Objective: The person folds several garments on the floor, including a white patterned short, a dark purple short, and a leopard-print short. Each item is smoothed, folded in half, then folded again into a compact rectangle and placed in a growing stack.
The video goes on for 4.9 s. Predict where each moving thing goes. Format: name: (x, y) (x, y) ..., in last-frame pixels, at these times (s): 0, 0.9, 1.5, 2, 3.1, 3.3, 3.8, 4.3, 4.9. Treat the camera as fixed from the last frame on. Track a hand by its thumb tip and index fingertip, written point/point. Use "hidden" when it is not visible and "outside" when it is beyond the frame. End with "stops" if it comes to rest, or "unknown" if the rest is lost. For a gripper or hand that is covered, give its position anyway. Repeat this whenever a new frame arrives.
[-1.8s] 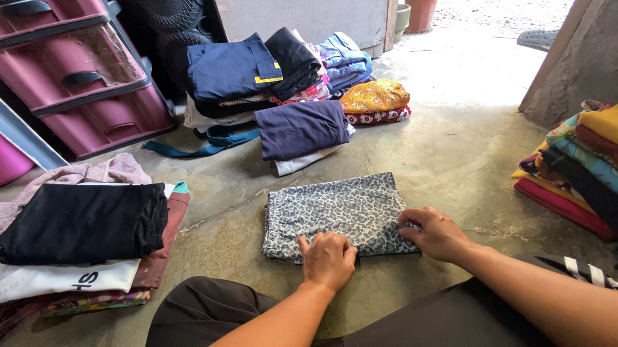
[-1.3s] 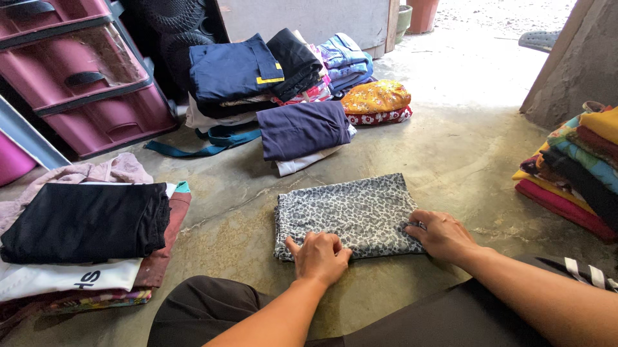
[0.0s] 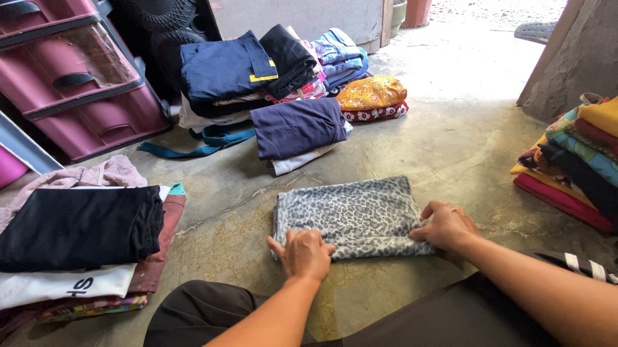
grey leopard-print shorts: (350, 218) (358, 219) (368, 215) (364, 212) (363, 208) (363, 210) (366, 232) (368, 223) (346, 210)
left hand: (334, 245)/(323, 251) (337, 265)/(342, 245) (326, 274)/(339, 254) (307, 258)/(332, 248) (328, 229)/(324, 226) (326, 227)/(323, 224) (332, 237)/(332, 244) (338, 243)/(349, 223) (310, 255)/(308, 236)
right hand: (410, 236)/(426, 217) (391, 250)/(384, 252) (424, 253)/(413, 243) (417, 258)/(389, 247) (409, 230)/(407, 234) (408, 221)/(407, 230) (403, 229)/(399, 233) (387, 237)/(393, 226) (403, 227)/(396, 228)

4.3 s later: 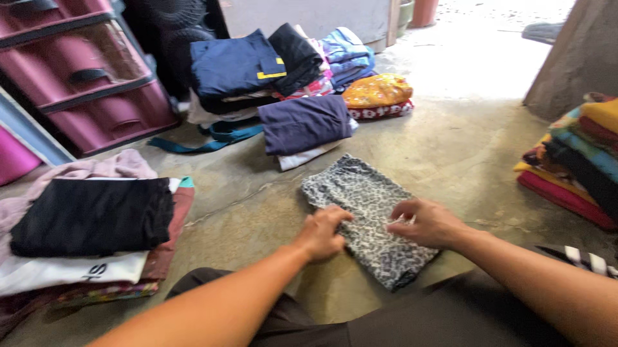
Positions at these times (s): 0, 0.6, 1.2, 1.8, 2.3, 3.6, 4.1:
grey leopard-print shorts: (369, 218) (348, 205) (344, 217) (347, 218) (354, 221) (357, 228) (351, 228)
left hand: (339, 238)/(350, 218) (311, 250)/(310, 231) (299, 260)/(298, 252) (288, 212)/(282, 195) (291, 202)/(292, 198) (273, 220)/(268, 215) (275, 221)/(268, 208)
right hand: (387, 232)/(393, 222) (403, 222)/(396, 223) (431, 239)/(416, 237) (391, 189)/(394, 172) (388, 174)/(385, 166) (388, 171)/(389, 174) (382, 197)/(389, 172)

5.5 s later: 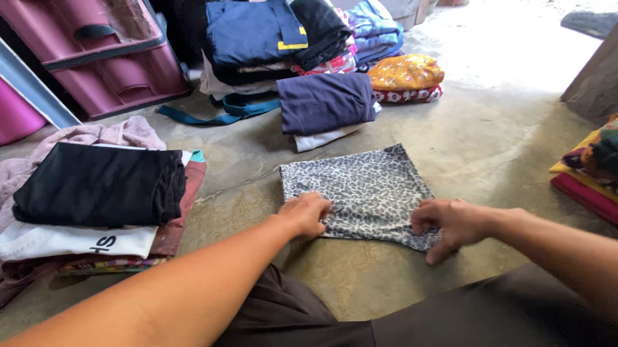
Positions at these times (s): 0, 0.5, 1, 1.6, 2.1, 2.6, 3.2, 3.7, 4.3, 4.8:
grey leopard-print shorts: (359, 195) (356, 190) (361, 195) (358, 195) (361, 189) (363, 194) (362, 192) (380, 196) (394, 207) (399, 188)
left hand: (323, 227)/(323, 216) (339, 241)/(348, 223) (329, 234)/(339, 217) (317, 232)/(326, 222) (305, 213)/(308, 212) (312, 208)/(307, 206) (364, 213)/(371, 209) (368, 247)/(374, 234) (355, 238)/(364, 230) (355, 182)/(353, 196)
right hand: (433, 258)/(425, 234) (438, 225)/(430, 220) (423, 255)/(418, 236) (431, 242)/(416, 233) (425, 206)/(427, 203) (416, 214)/(427, 208) (421, 214)/(424, 207) (409, 242)/(427, 244) (452, 241)/(434, 235) (443, 185)/(439, 200)

